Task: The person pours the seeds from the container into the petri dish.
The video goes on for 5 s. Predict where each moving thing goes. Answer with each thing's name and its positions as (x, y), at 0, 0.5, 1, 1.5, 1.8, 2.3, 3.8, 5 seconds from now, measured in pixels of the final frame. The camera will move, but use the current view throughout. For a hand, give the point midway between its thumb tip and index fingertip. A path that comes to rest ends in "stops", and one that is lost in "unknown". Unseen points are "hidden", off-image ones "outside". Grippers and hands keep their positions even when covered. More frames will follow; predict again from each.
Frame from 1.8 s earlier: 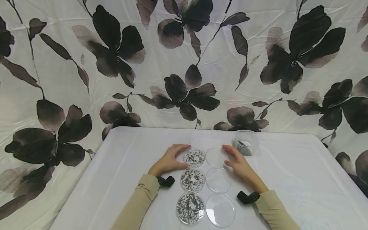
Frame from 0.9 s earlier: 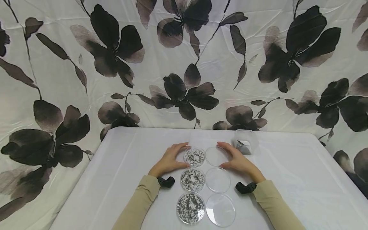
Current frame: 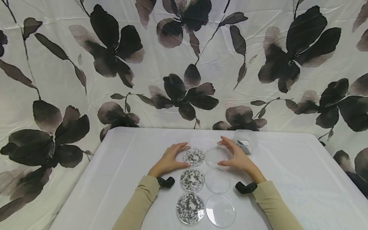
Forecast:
small clear petri dish lid: (216, 157) (216, 155) (213, 152) (206, 148) (199, 147) (194, 151) stops
right hand: (214, 149) (212, 146) (206, 143) (199, 142) (192, 143) (185, 150) (183, 156) (210, 153)

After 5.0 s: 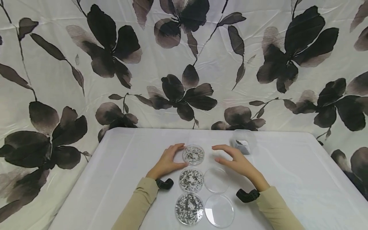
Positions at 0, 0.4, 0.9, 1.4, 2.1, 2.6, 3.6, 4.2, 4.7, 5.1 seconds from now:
medium clear petri dish lid: (217, 180) (217, 180) (217, 180) (217, 180) (217, 179) (216, 179) (214, 178) (205, 173) (195, 174) (192, 174)
left hand: (181, 153) (175, 159) (174, 171) (181, 177) stops
right hand: (209, 154) (216, 161) (217, 172) (214, 178) (212, 176) (211, 175) (209, 171) (198, 167) (187, 166) (183, 168)

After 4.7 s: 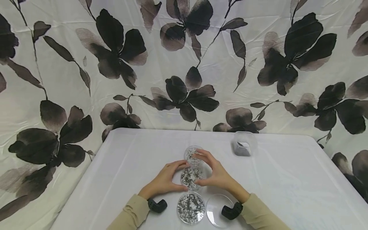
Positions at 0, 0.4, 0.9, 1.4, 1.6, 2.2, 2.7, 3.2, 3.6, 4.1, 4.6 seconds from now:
left hand: (183, 175) (183, 174) (182, 172) (181, 171) (181, 172) (172, 177) (171, 200) (179, 204) (182, 204) stops
right hand: (190, 165) (186, 167) (182, 171) (182, 173) (183, 171) (205, 162) (222, 183) (218, 205) (217, 207) (217, 205) (215, 202)

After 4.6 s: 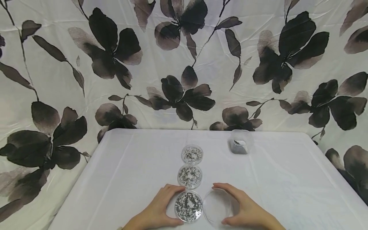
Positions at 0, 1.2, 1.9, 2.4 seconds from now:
large clear petri dish lid: (217, 207) (197, 203) (190, 205) (189, 208)
right hand: (212, 201) (189, 196) (181, 206) (179, 211)

